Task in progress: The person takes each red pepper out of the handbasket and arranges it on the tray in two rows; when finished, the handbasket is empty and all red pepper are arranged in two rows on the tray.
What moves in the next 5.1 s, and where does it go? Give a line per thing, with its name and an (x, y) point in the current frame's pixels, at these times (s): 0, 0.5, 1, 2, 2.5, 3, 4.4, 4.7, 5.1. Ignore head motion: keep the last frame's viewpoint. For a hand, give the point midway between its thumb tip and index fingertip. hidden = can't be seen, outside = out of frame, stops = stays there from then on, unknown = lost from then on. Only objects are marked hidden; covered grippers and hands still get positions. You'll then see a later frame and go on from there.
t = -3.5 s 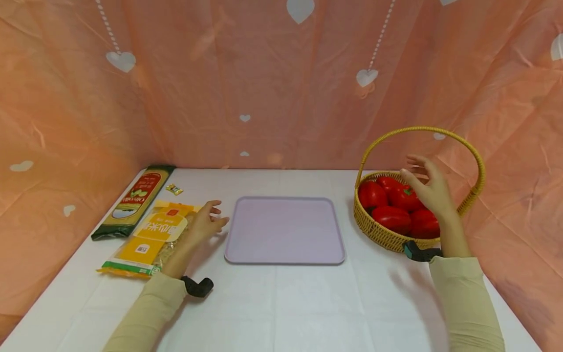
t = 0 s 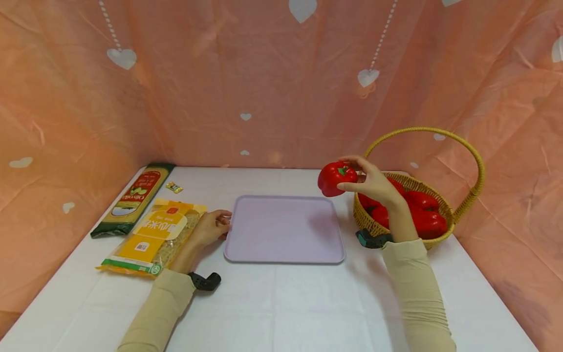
red bell pepper: (337, 179) (293, 185) (270, 184) (251, 195) (250, 195) (248, 193) (243, 193) stops
right hand: (337, 172) (291, 179) (265, 178) (246, 189) (250, 194) (247, 192) (252, 185) (271, 177) (331, 164)

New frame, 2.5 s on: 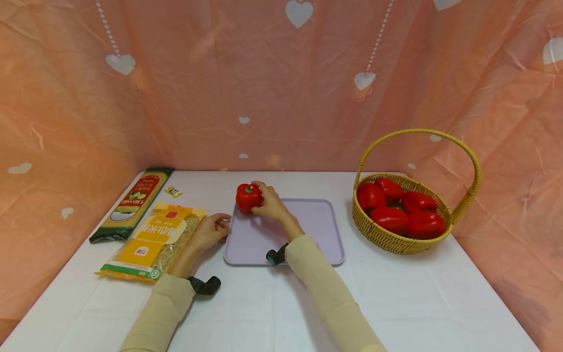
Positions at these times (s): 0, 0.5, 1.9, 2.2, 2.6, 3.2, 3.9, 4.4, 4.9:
right hand: (249, 196) (246, 195) (251, 188) (270, 179) (329, 166) (384, 156) (387, 177) (384, 182) (381, 187)

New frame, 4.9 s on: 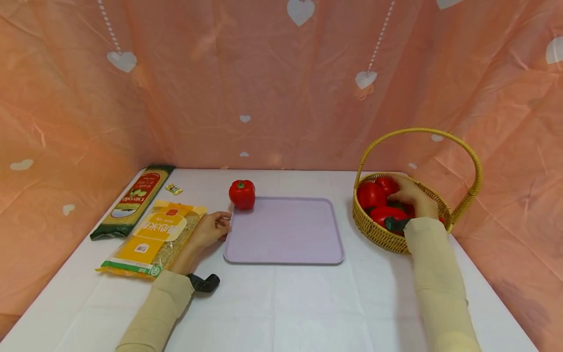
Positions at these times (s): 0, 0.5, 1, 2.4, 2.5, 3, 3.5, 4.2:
red bell pepper: (387, 186) (387, 186) (389, 184) (343, 180) (334, 180) (300, 181) (285, 191) (281, 195)
right hand: (382, 187) (383, 188) (388, 183) (346, 176) (337, 178) (303, 180) (286, 188) (281, 192)

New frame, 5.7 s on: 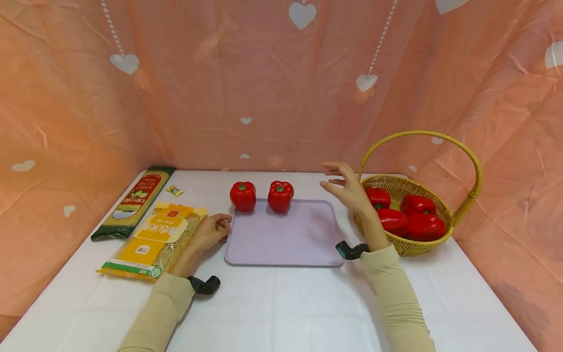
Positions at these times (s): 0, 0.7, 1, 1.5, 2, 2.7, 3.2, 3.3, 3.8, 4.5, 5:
red bell pepper: (378, 198) (378, 198) (378, 198) (378, 198) (377, 199) (377, 197) (388, 185) (388, 182) (381, 178) (331, 190) (319, 195)
right hand: (319, 175) (384, 164) (389, 168) (384, 184) (382, 193) (380, 196) (389, 173) (391, 169) (375, 169) (329, 182) (315, 187)

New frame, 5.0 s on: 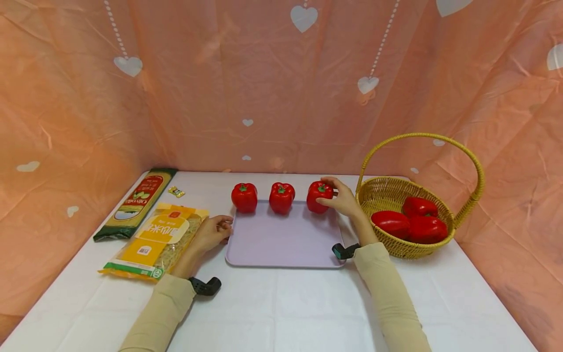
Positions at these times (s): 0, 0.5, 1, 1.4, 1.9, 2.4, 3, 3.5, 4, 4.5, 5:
right hand: (316, 189) (316, 190) (315, 193) (317, 197) (317, 196) (316, 194) (323, 181) (371, 171) (408, 167) (416, 180) (412, 193)

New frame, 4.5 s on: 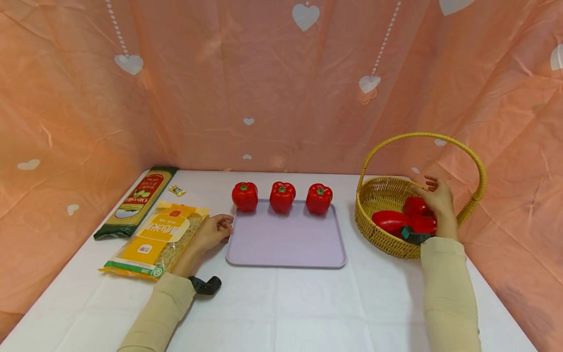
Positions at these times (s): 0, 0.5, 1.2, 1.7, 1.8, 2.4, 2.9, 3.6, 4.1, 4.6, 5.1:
red bell pepper: (418, 206) (418, 207) (406, 204) (409, 194) (410, 190) (403, 177) (359, 177) (288, 196) (261, 205) (251, 215) (248, 218)
right hand: (417, 180) (413, 193) (403, 201) (408, 190) (410, 185) (401, 168) (354, 171) (283, 190) (256, 200) (246, 210) (243, 214)

